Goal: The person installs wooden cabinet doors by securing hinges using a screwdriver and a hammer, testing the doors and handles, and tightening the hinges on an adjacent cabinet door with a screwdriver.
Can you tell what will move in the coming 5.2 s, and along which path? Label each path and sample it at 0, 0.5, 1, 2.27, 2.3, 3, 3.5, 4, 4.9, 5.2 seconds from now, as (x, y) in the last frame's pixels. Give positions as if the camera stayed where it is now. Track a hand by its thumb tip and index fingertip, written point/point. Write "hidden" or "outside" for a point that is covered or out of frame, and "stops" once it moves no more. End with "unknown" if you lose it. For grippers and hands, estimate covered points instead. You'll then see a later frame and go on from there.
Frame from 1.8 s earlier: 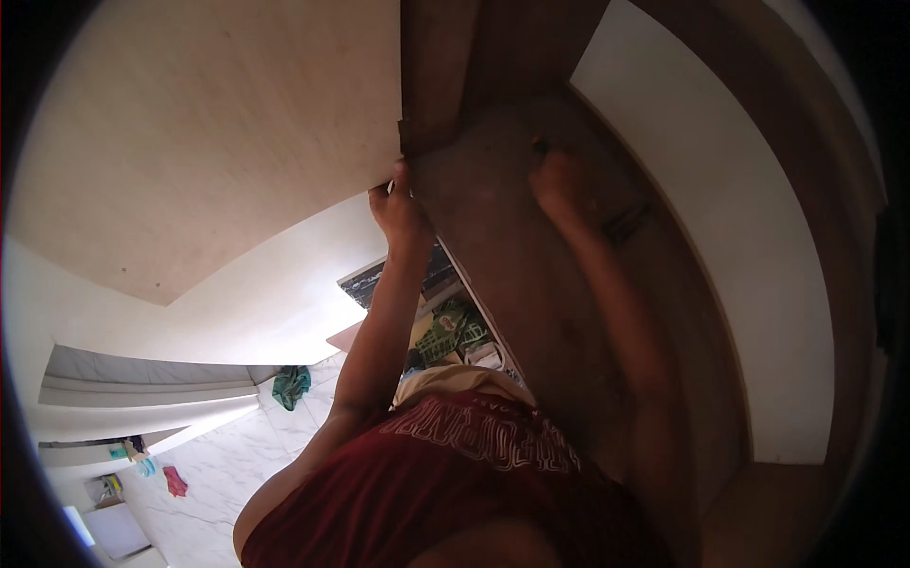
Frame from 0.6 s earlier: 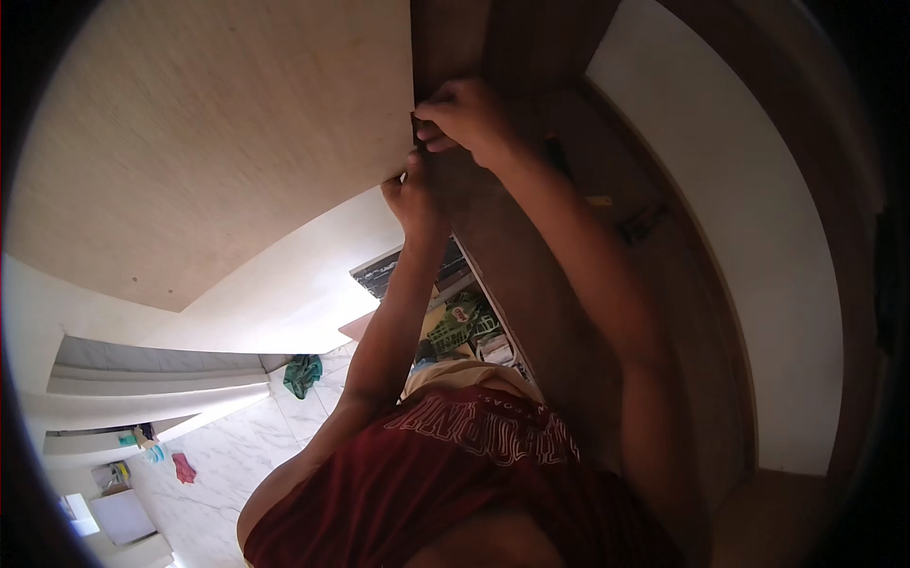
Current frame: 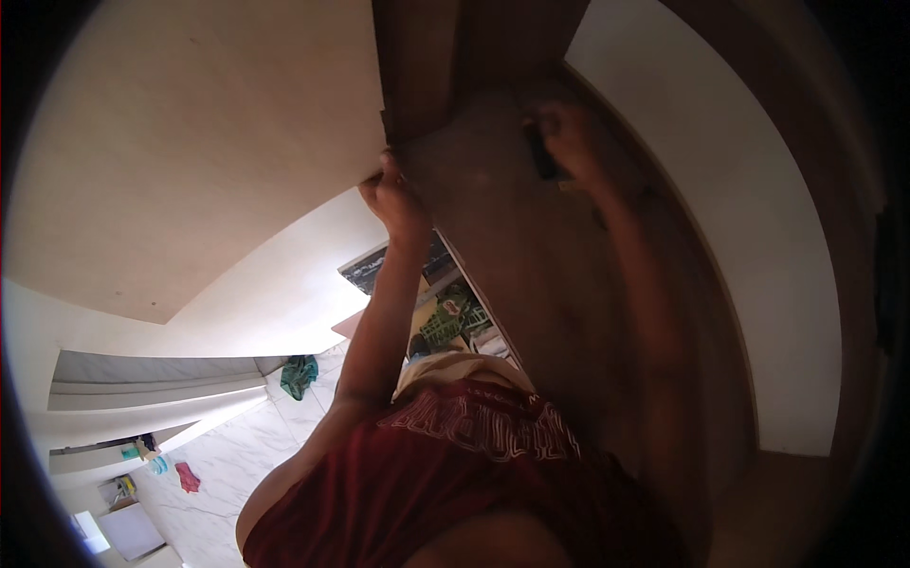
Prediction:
small yellowish wooden shim: (569, 186) (578, 187) (519, 141) (427, 105) (430, 107) (428, 105) (435, 109) hidden hidden hidden
right hand: (536, 125)/(531, 116) (588, 178)/(581, 163) (519, 138)/(508, 119) (401, 97)/(403, 88) (401, 97)/(403, 88) (399, 99)/(397, 92) (397, 101)/(398, 90) (393, 101)/(396, 90) (389, 105)/(394, 91) (380, 109)/(387, 93)

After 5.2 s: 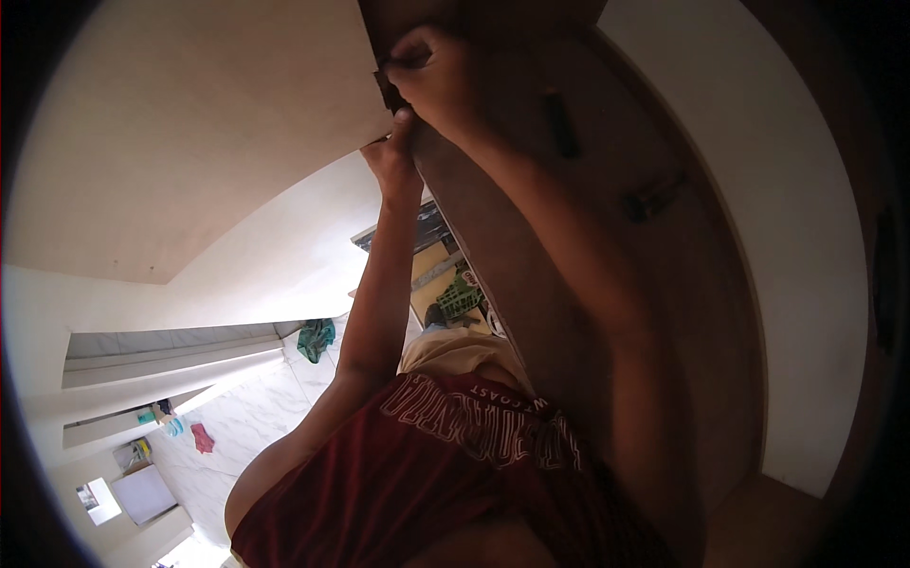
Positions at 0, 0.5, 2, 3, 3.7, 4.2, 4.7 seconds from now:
left hand: (404, 111)/(392, 95) (402, 96)/(412, 90) (399, 92)/(407, 90) (402, 97)/(406, 92) (393, 99)/(403, 92) (410, 103)/(408, 96) (407, 103)/(409, 97)
right hand: (389, 67)/(397, 50) (391, 66)/(399, 49) (401, 72)/(402, 59) (391, 74)/(391, 67) (384, 76)/(393, 70) (390, 67)/(393, 68) (392, 64)/(404, 47)

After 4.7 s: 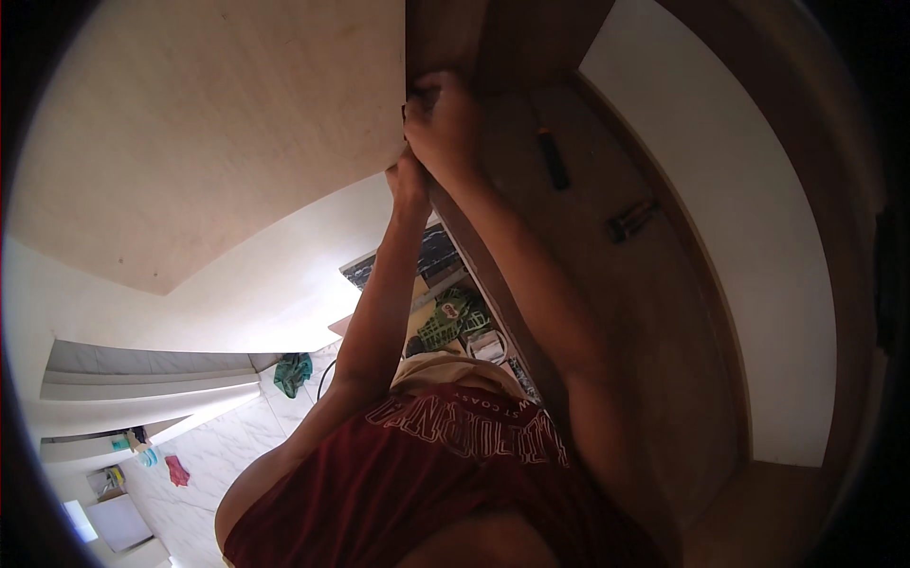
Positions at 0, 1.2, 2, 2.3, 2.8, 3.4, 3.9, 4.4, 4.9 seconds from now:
black and orange screwdriver: (550, 153) (550, 153) (493, 187) (467, 204) (467, 197) (462, 194) (465, 187) (463, 190) (457, 189)
right hand: (413, 96)/(423, 82) (415, 101)/(426, 88) (513, 224)/(524, 193) (481, 253)/(487, 215) (480, 245)/(485, 208) (478, 235)/(486, 199) (480, 225)/(499, 191) (477, 217)/(486, 204) (478, 207)/(489, 185)

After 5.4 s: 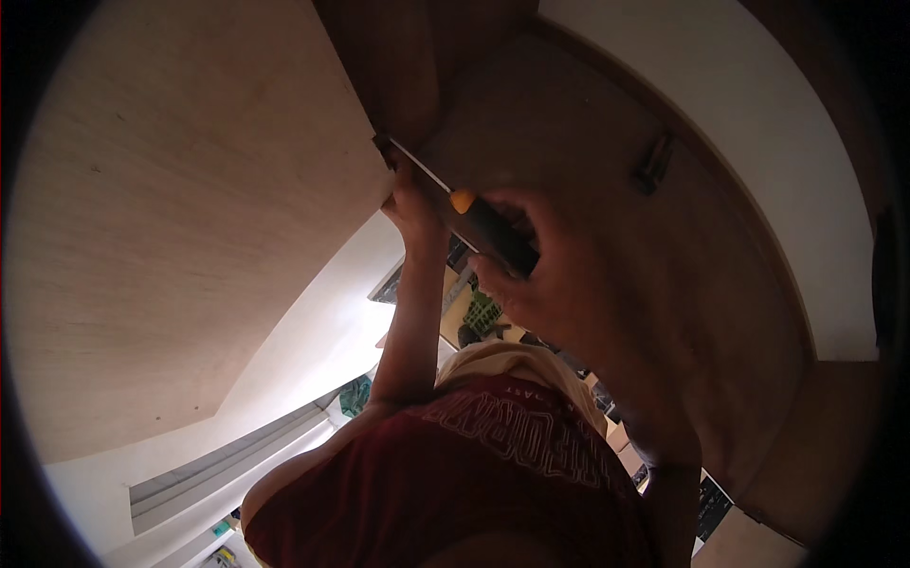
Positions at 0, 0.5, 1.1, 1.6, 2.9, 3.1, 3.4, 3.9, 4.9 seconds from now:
black and orange screwdriver: (473, 213) (475, 198) (470, 204) (474, 203) (474, 202) (477, 196) (475, 195) (480, 190) (461, 193)
light wooden cabinet door: (185, 222) (187, 215) (191, 226) (188, 220) (167, 197) (160, 199) (161, 188) (156, 188) (147, 192)
right hand: (492, 243)/(495, 204) (494, 223)/(497, 201) (491, 232)/(488, 197) (497, 246)/(488, 199) (528, 244)/(532, 216) (526, 249)/(532, 216) (524, 237)/(517, 220) (526, 242)/(528, 209) (502, 236)/(492, 209)

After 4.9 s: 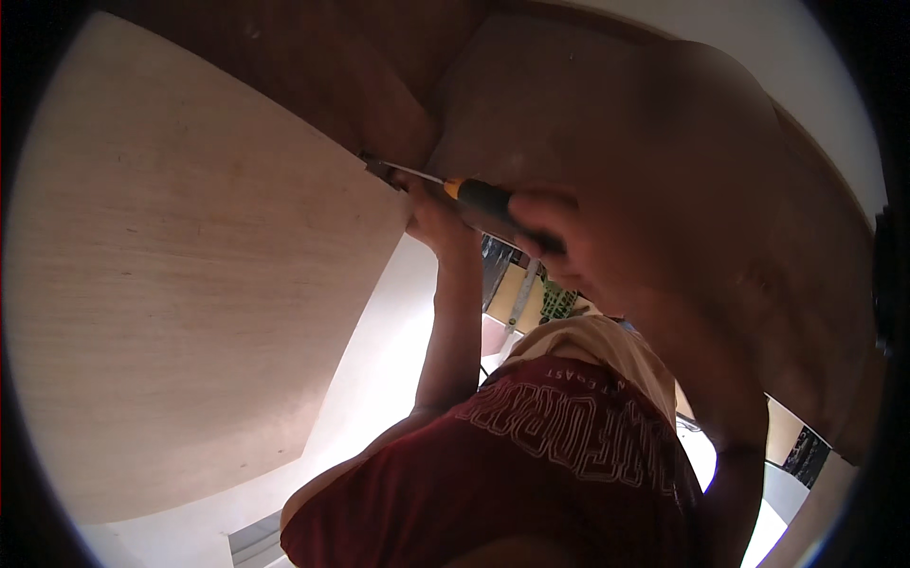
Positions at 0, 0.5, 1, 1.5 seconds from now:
black and orange screwdriver: (469, 193) (468, 201) (460, 187) (515, 200)
light wooden cabinet door: (193, 270) (200, 263) (205, 268) (220, 296)
left hand: (444, 172)/(426, 166) (463, 171)/(424, 163) (420, 168)/(424, 155) (408, 172)/(398, 163)
right hand: (520, 224)/(506, 199) (506, 225)/(486, 196) (521, 224)/(480, 184) (545, 205)/(523, 159)

